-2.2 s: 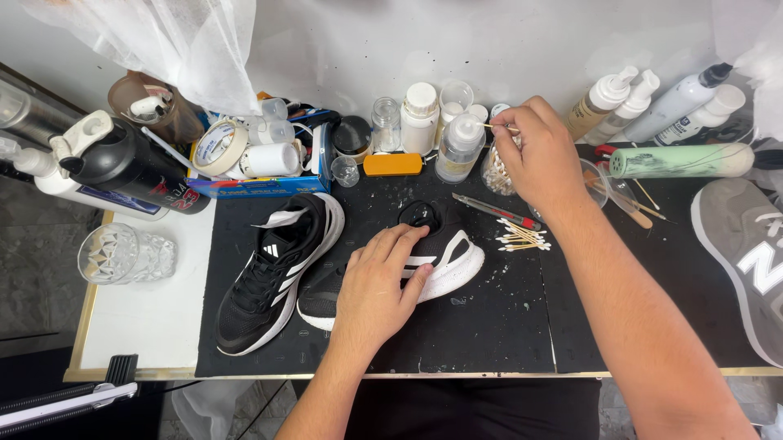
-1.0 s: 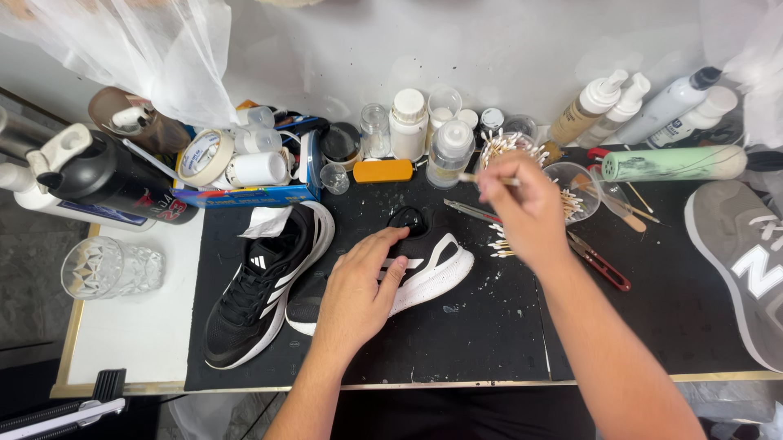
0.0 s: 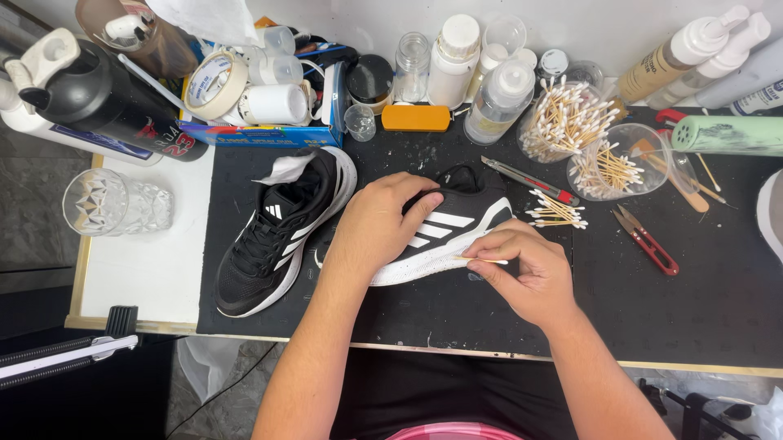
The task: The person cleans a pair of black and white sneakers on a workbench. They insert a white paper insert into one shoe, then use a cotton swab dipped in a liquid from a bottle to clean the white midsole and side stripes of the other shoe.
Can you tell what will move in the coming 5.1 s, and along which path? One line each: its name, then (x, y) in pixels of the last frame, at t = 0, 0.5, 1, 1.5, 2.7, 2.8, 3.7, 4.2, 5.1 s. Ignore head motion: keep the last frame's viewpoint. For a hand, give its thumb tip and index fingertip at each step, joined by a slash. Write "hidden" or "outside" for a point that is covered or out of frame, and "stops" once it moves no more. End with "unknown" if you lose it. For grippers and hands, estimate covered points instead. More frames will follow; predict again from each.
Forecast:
wooden cotton swab: (485, 260) (480, 258) (476, 259) (472, 261) (473, 255) (477, 251) (469, 252) (463, 253) (462, 259)
right hand: (474, 265)/(483, 260) (469, 260)/(478, 256) (464, 261)/(475, 255) (462, 261)/(471, 255) (467, 256)/(468, 251) (470, 254)/(471, 249) (459, 254)/(465, 249) (454, 257)/(458, 252) (456, 261)/(455, 254)

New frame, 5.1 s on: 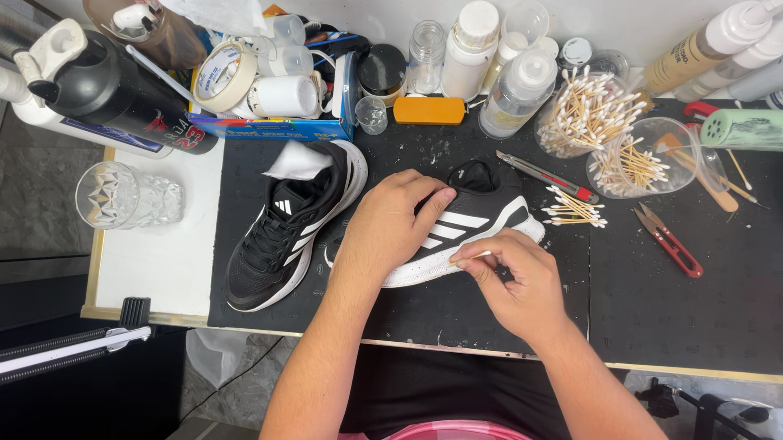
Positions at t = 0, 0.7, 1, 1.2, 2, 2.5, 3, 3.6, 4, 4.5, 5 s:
black sneaker with white stripes and sole: (438, 232) (429, 236) (443, 259) (464, 294) (483, 293) (440, 287) (437, 289) (440, 281) stops
wooden cotton swab: (471, 258) (479, 243) (508, 280) (492, 279) (527, 243) (525, 263) (540, 250) (526, 274) (527, 265) (520, 254) (525, 266)
left hand: (451, 194)/(444, 190) (363, 240)/(373, 225) (370, 216)/(393, 224) (427, 200)/(438, 220) (499, 305)/(428, 218) (463, 294)/(490, 202) (484, 290)/(495, 240) (503, 293)/(489, 240) stops
right hand: (465, 260)/(464, 253) (471, 249)/(479, 241) (500, 285)/(501, 272) (498, 286)/(492, 271) (518, 246)/(523, 235) (515, 260)/(526, 259) (526, 253)/(531, 243) (504, 268)/(515, 261) (508, 263)/(514, 255) (505, 256)/(511, 251) (504, 259)/(515, 256)

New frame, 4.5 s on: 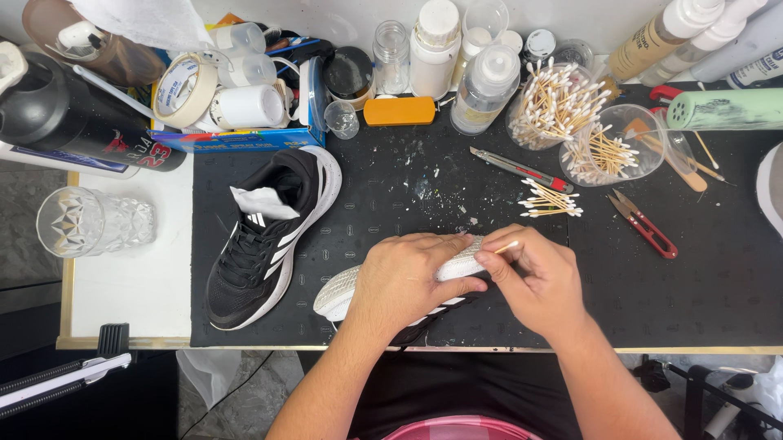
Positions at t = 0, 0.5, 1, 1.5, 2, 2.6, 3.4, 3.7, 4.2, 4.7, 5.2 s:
wooden cotton swab: (498, 251) (503, 262) (508, 269) (509, 272) (491, 272) (479, 271) (484, 275) (483, 274) (490, 265) stops
left hand: (486, 292)/(469, 240) (485, 293)/(468, 240) (485, 292)/(466, 239) (485, 287)/(465, 239) (474, 266)/(448, 224) (465, 262)/(446, 221) (469, 267)/(446, 221) stops
right hand: (484, 254)/(489, 248) (483, 257)/(493, 253) (486, 263)/(500, 257) (482, 260)/(499, 260) (473, 258)/(493, 268) (461, 252)/(479, 268) (467, 261)/(487, 279) (464, 259)/(484, 277) (470, 247)/(488, 269) (470, 247)/(490, 261) (466, 252)/(483, 255)

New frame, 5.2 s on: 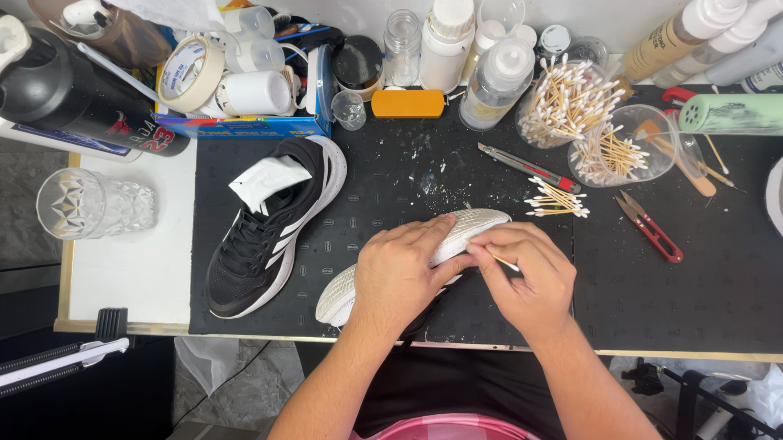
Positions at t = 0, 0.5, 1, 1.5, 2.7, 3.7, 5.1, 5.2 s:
black sneaker with white stripes and sole: (416, 270) (415, 271) (414, 271) (413, 271) (413, 272) (412, 272) (453, 258) (453, 256)
wooden cotton swab: (495, 258) (491, 244) (495, 240) (493, 243) (491, 237) (511, 219) (560, 208) (559, 234)
left hand: (472, 261)/(450, 218) (475, 263)/(449, 220) (476, 264)/(449, 220) (477, 265)/(450, 221) (476, 265)/(449, 222) (476, 267)/(448, 222) (521, 273)/(502, 224) (522, 272)/(503, 223)
right hand: (471, 246)/(488, 250) (470, 242)/(484, 242) (471, 237)/(491, 242) (471, 241)/(487, 242) (468, 236)/(483, 238) (495, 224)/(505, 218) (549, 211)/(558, 204) (543, 238)/(551, 230)

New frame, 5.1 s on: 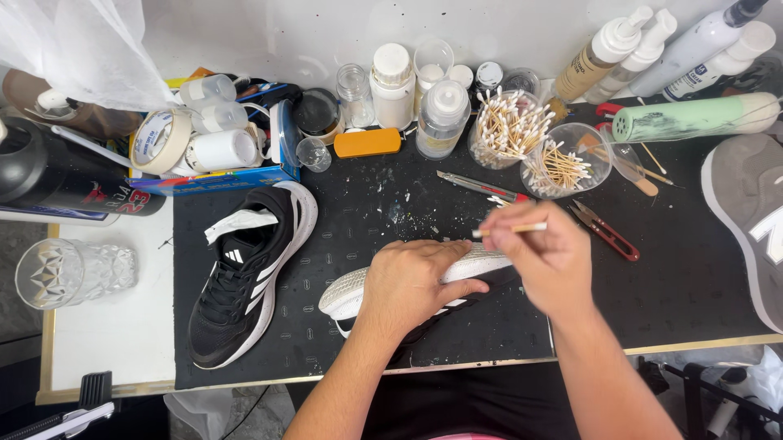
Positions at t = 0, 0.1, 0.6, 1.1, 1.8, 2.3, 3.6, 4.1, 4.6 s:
wooden cotton swab: (510, 229) (515, 252) (508, 269) (502, 271) (500, 264) (500, 263) (497, 264) (498, 264) (518, 257)
right hand: (501, 232)/(507, 225) (502, 257)/(507, 249) (490, 271)/(492, 263) (483, 271)/(486, 264) (485, 267)/(488, 259) (482, 264)/(486, 256) (480, 268)/(488, 261) (485, 269)/(490, 259) (505, 260)/(506, 256)

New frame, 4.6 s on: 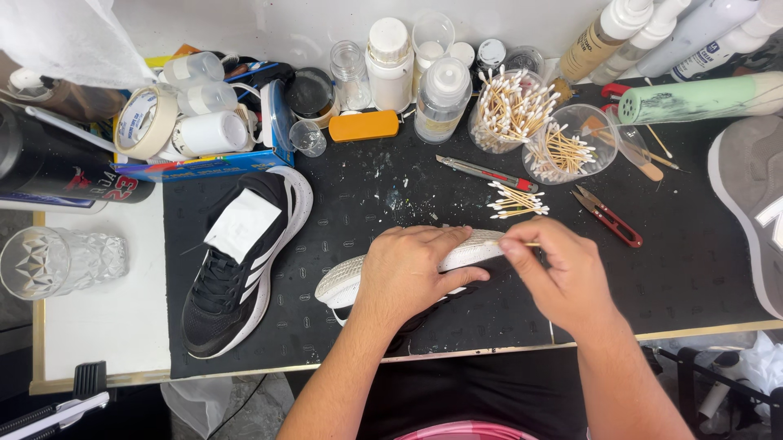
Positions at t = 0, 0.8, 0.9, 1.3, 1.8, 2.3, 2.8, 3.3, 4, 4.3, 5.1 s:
wooden cotton swab: (521, 243) (490, 234) (490, 229) (484, 228) (483, 230) (486, 230) (483, 234) stops
left hand: (487, 279)/(467, 232) (465, 277)/(425, 222) (463, 267)/(421, 225) stops
right hand: (507, 246)/(508, 242) (475, 235)/(484, 232) (473, 231)/(482, 226) (468, 234)/(480, 228) (468, 235)/(480, 229) (469, 235)/(481, 229) (468, 237)/(481, 234) (466, 239)/(479, 235) stops

